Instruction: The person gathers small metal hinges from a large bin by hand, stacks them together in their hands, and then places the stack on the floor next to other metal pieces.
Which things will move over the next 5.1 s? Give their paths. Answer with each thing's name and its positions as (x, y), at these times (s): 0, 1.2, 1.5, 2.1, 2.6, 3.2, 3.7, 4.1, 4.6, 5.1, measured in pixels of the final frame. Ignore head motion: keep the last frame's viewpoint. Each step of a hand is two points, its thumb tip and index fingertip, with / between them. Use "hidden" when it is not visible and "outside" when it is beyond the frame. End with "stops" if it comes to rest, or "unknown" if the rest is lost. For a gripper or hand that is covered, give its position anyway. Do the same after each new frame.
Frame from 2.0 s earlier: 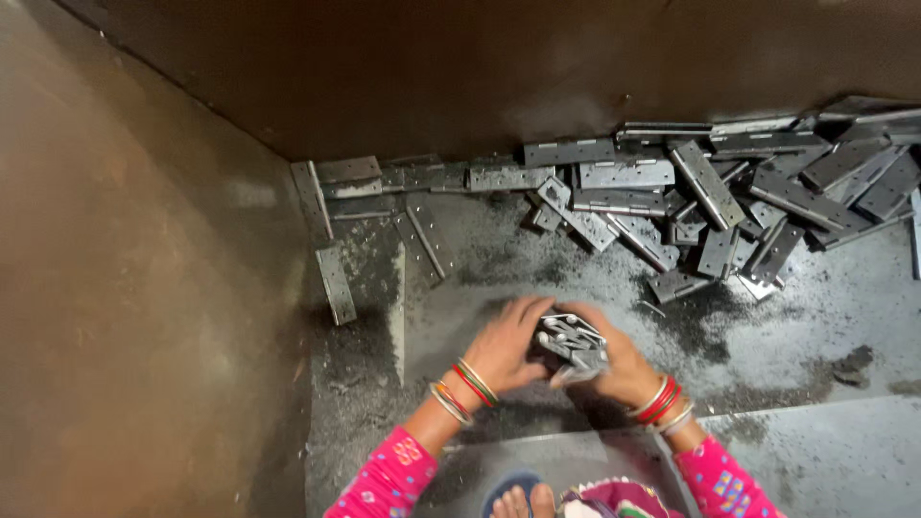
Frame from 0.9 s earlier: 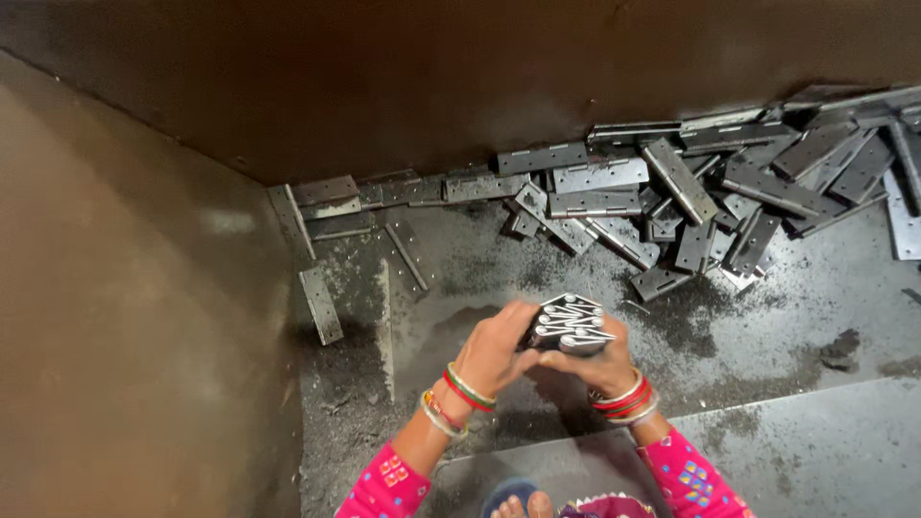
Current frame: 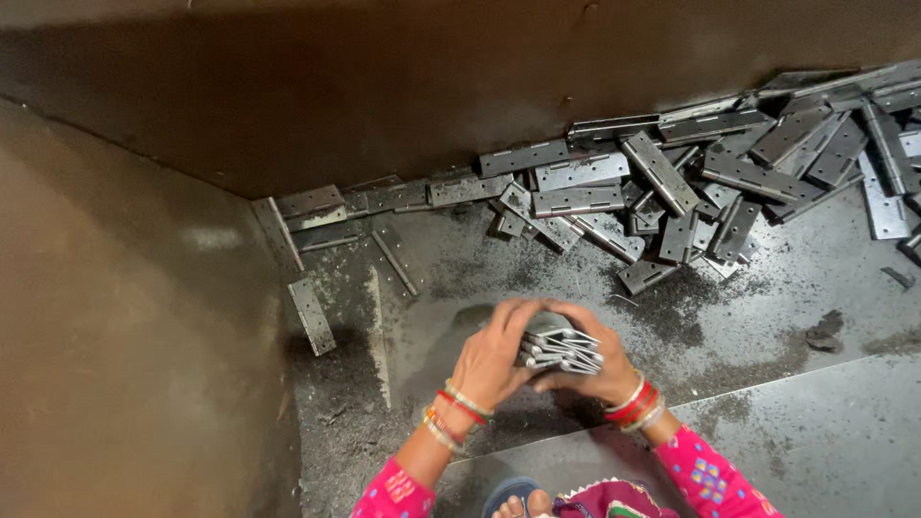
stack of metal hinges: (560, 350) outside hidden hidden hidden hidden hidden hidden hidden hidden
metal hinge: (312, 317) (312, 317) (312, 317) (312, 317) (317, 293) (531, 354) (499, 352) (520, 368) (536, 363) (532, 366)
metal hinge: (279, 235) (279, 235) (279, 235) (279, 235) (279, 235) (264, 216) (536, 327) hidden hidden hidden
metal hinge: (311, 204) (311, 204) (311, 204) (311, 204) (311, 204) (311, 204) (311, 204) (300, 215) (299, 220) (306, 241)
metal hinge: (328, 237) (328, 237) (328, 237) (328, 237) (328, 237) (328, 237) (328, 237) (328, 237) (328, 237) (310, 238)
left hand: (528, 367)/(531, 312) (587, 392)/(592, 348) (596, 407)/(600, 369) (385, 309)/(366, 311) (351, 295)/(336, 297) (260, 212)/(252, 211) (467, 301)/(461, 286) (330, 237)/(318, 190) (328, 244)/(311, 206) (344, 246)/(327, 210)
right hand: (541, 383)/(553, 317) outside outside (583, 355)/(591, 326) (557, 359)/(563, 333) (540, 360)/(538, 342) (513, 336)/(513, 327) (516, 365)/(514, 358) (530, 359)/(528, 352) (526, 363)/(524, 359)

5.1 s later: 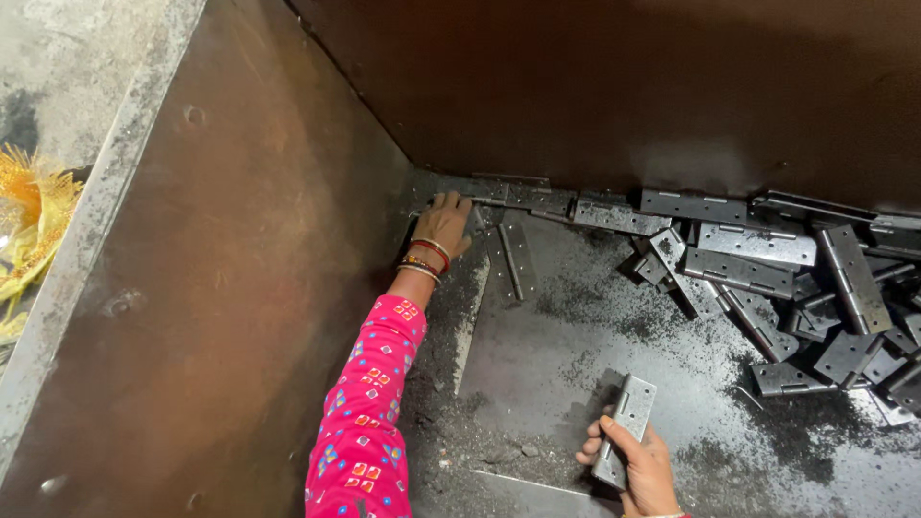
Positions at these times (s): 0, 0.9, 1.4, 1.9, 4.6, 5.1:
metal hinge: (623, 430) (636, 432) (592, 361) (608, 395) hidden (663, 411)
metal hinge: (439, 219) (454, 247) (541, 337) (541, 333) hidden hidden
metal hinge: (449, 219) (452, 248) (541, 341) (577, 372) hidden hidden
left hand: (471, 235)/(469, 198) (479, 254)/(453, 233) (561, 355)/(555, 335) (568, 342)/(551, 331) (643, 370)/(656, 338) (637, 421)/(674, 353)
right hand: (610, 420)/(606, 415) (618, 425)/(623, 408) (577, 370)/(587, 346) (597, 383)/(612, 362) (622, 360)/(661, 337) (602, 420)/(664, 377)

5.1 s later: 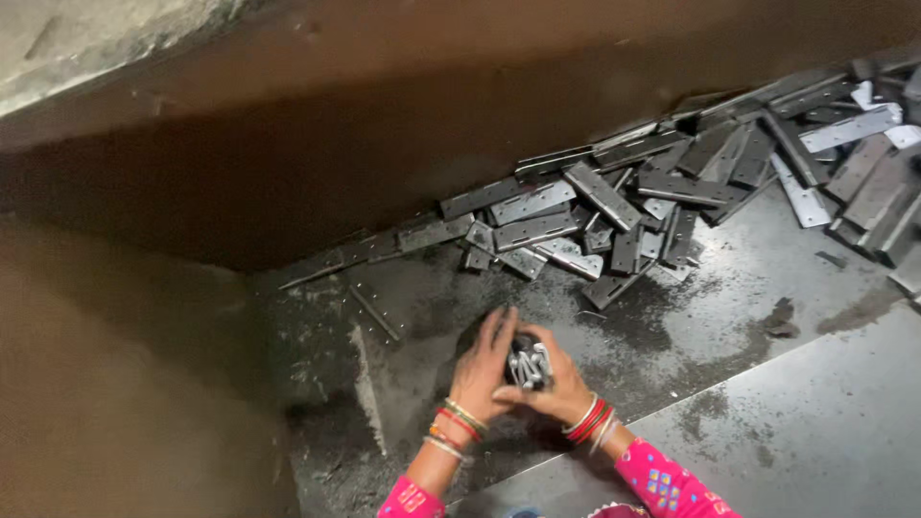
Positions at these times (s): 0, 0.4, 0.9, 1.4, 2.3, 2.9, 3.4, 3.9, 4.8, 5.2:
metal hinge: (528, 364) (538, 361) (554, 337) (562, 402) (572, 395) (575, 394) (907, 395) hidden hidden hidden
metal hinge: (377, 311) (377, 311) (377, 311) (365, 305) (396, 337) (503, 357) hidden hidden hidden hidden
left hand: (522, 384)/(515, 313) (523, 375)/(523, 326) (532, 362)/(516, 328) (379, 300)/(367, 314) (396, 339)/(381, 326) (512, 363)/(510, 346) (576, 371)/(572, 352) (564, 374)/(564, 353) (326, 267)/(311, 247) (321, 261)/(317, 257)
right hand: (498, 400)/(523, 336) (503, 383)/(526, 339) (532, 342)/(534, 331) (561, 399)/(543, 374) (576, 388)/(553, 366) (629, 433)/(619, 422) outside/(919, 369) outside (567, 368)/(567, 347) (554, 378)/(554, 356)

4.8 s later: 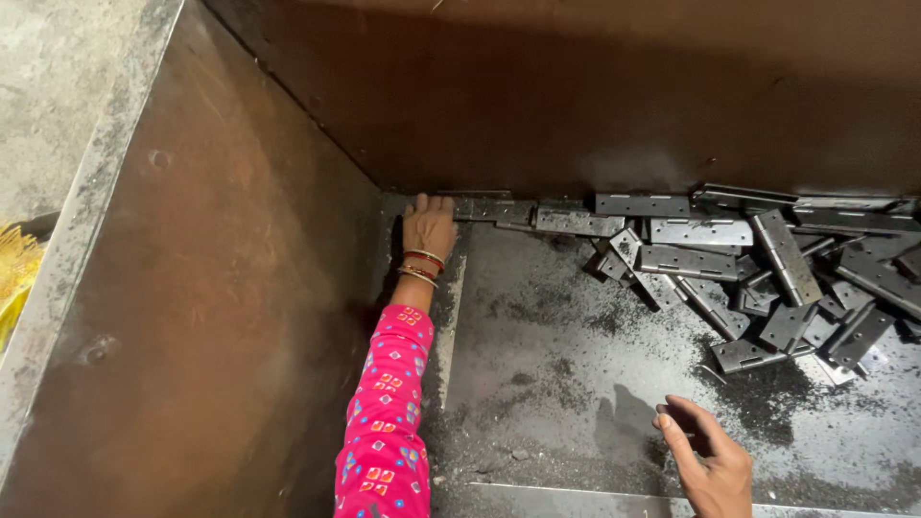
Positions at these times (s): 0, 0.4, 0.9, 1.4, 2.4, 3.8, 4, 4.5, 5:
metal hinge: (436, 211) (432, 215) (453, 254) (479, 288) (579, 342) (649, 443) (648, 429) (658, 453) (653, 452)
metal hinge: (482, 204) (482, 204) (482, 204) (482, 204) (482, 204) (537, 326) (650, 419) hidden hidden
metal hinge: (578, 222) (578, 222) (578, 222) (578, 222) (578, 222) (578, 222) (578, 222) (582, 244) (564, 283)
metal hinge: hidden hidden (521, 221) (521, 221) (521, 221) (521, 221) (521, 221) (539, 243) (509, 281)
left hand: (454, 219)/(449, 195) (452, 212)/(450, 206) (459, 255)/(449, 260) (467, 283)/(469, 281) (579, 357)/(562, 342) (558, 311)/(553, 309) (626, 352)/(623, 339) (565, 254)/(561, 239) (509, 290)/(502, 290)
right hand: (665, 423)/(671, 401) (644, 425)/(651, 403) (639, 432)/(644, 408) (600, 429)/(605, 406) (618, 404)/(622, 376) (650, 422)/(638, 416) (674, 417)/(654, 402) (638, 443)/(632, 428) (634, 444)/(631, 428)

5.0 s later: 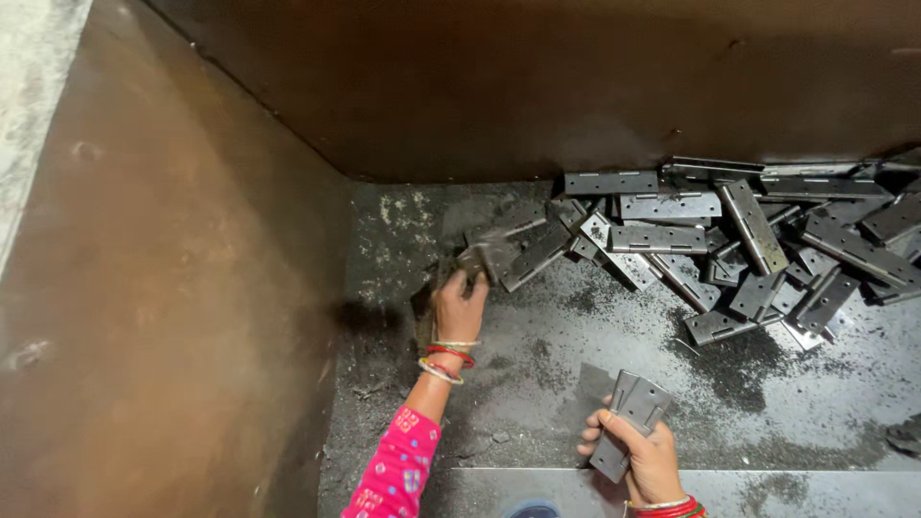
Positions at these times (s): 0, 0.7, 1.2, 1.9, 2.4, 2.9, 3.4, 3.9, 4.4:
metal hinge: (627, 424) (633, 432) (636, 422) (635, 436) (640, 418) (626, 446) (630, 441) (636, 443) (663, 440)
metal hinge: (532, 259) (532, 259) (532, 259) (529, 278) (629, 404) hidden hidden hidden hidden
metal hinge: (478, 263) (521, 331) (654, 419) hidden hidden hidden hidden hidden hidden
metal hinge: (505, 227) (505, 227) (505, 227) (505, 227) (505, 227) (516, 228) (475, 242) (479, 278) hidden
left hand: (479, 273)/(473, 273) (535, 327)/(531, 313) (593, 327)/(580, 303) (539, 289)/(526, 284) (610, 360)/(610, 356) (516, 240)/(507, 212) (473, 256)/(465, 262) (452, 272)/(460, 264) (561, 375)/(557, 362)
right hand: (610, 418)/(607, 403) (613, 420)/(612, 407) (632, 405)/(620, 394) (619, 423)/(613, 413) (630, 414)/(625, 394) (607, 435)/(604, 418) (612, 433)/(610, 414) (619, 434)/(614, 416) (649, 430)/(645, 410)

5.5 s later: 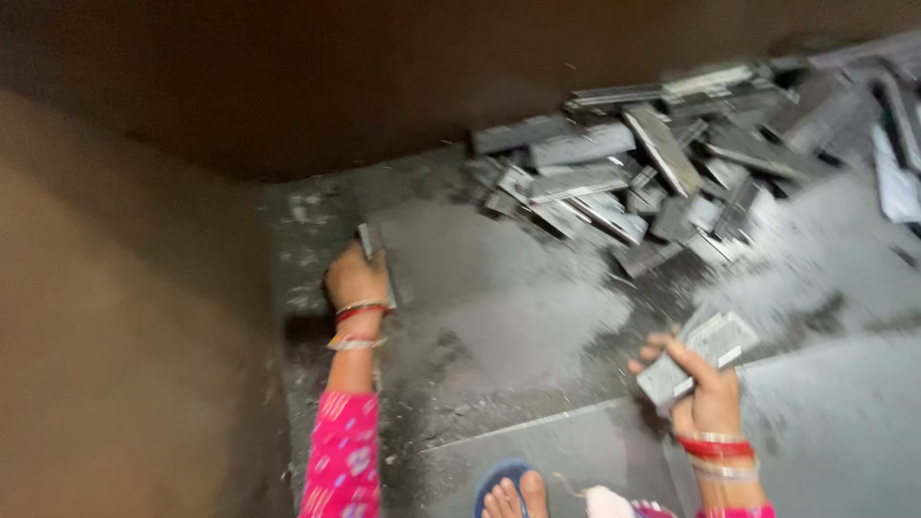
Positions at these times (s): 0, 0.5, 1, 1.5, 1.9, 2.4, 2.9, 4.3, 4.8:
metal hinge: (696, 355) (851, 392) (757, 372) (680, 370) (598, 384) outside hidden hidden hidden
metal hinge: (374, 263) (696, 337) (374, 336) (487, 300) (608, 382) hidden hidden hidden hidden
metal hinge: (662, 150) (662, 150) (662, 150) (662, 150) (662, 150) (662, 150) (662, 150) (662, 150) (639, 134)
left hand: (391, 249)/(381, 256) (704, 328)/(681, 312) (382, 322)/(361, 322) (483, 287)/(469, 281) (567, 353)/(562, 344) (549, 316)/(548, 309) (557, 356)/(556, 348) (243, 439)/(235, 441) (426, 358)/(419, 321)
right hand: (680, 348)/(677, 331) (831, 369)/(830, 350) (737, 355)/(736, 340) (656, 361)/(660, 341) (595, 376)/(581, 357) outside outside (695, 335)/(673, 306) (629, 169)/(636, 141)

